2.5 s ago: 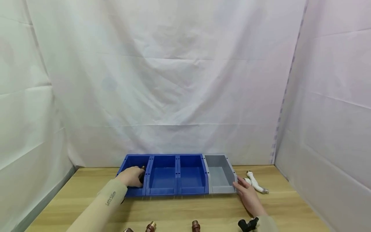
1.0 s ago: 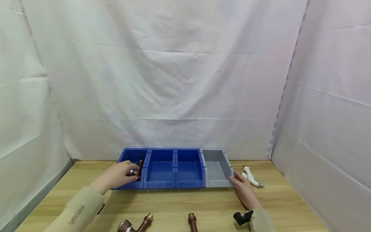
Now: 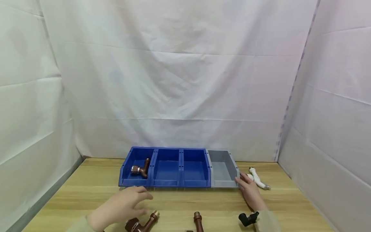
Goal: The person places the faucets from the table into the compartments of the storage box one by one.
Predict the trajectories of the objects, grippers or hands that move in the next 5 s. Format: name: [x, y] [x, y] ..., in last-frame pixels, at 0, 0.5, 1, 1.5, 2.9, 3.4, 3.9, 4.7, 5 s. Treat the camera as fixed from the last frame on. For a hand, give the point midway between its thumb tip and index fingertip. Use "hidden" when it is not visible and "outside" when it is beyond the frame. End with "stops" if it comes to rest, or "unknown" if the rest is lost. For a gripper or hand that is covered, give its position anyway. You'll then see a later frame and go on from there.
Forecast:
left hand: [150, 209] [153, 225] outside outside unknown

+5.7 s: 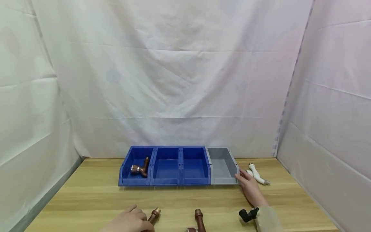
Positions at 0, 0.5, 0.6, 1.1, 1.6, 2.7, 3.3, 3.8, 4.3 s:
brown faucet with brass tip: [148, 223] [145, 220] [145, 220] [144, 219] [142, 217] [142, 213] [143, 212] [143, 209] [144, 209]
left hand: outside outside outside outside outside outside outside [144, 229] [144, 229]

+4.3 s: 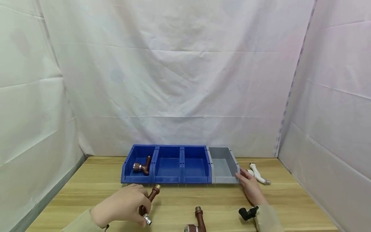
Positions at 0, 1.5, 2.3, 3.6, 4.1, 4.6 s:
brown faucet with brass tip: [145, 204] [149, 202] [152, 200] [156, 196] stops
left hand: [145, 224] [148, 221] [151, 219] [155, 214] stops

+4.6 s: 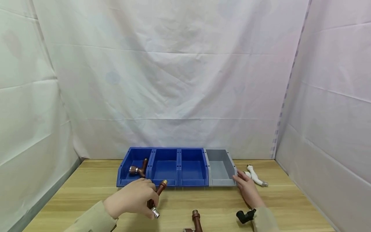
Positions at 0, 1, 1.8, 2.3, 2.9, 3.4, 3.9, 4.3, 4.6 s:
brown faucet with brass tip: [152, 199] [157, 193] [159, 187] [160, 184] [159, 182] [160, 181] [160, 180] [158, 176] [158, 173]
left hand: [153, 217] [157, 211] [160, 203] [161, 200] [159, 197] [160, 196] [160, 196] [159, 191] [159, 188]

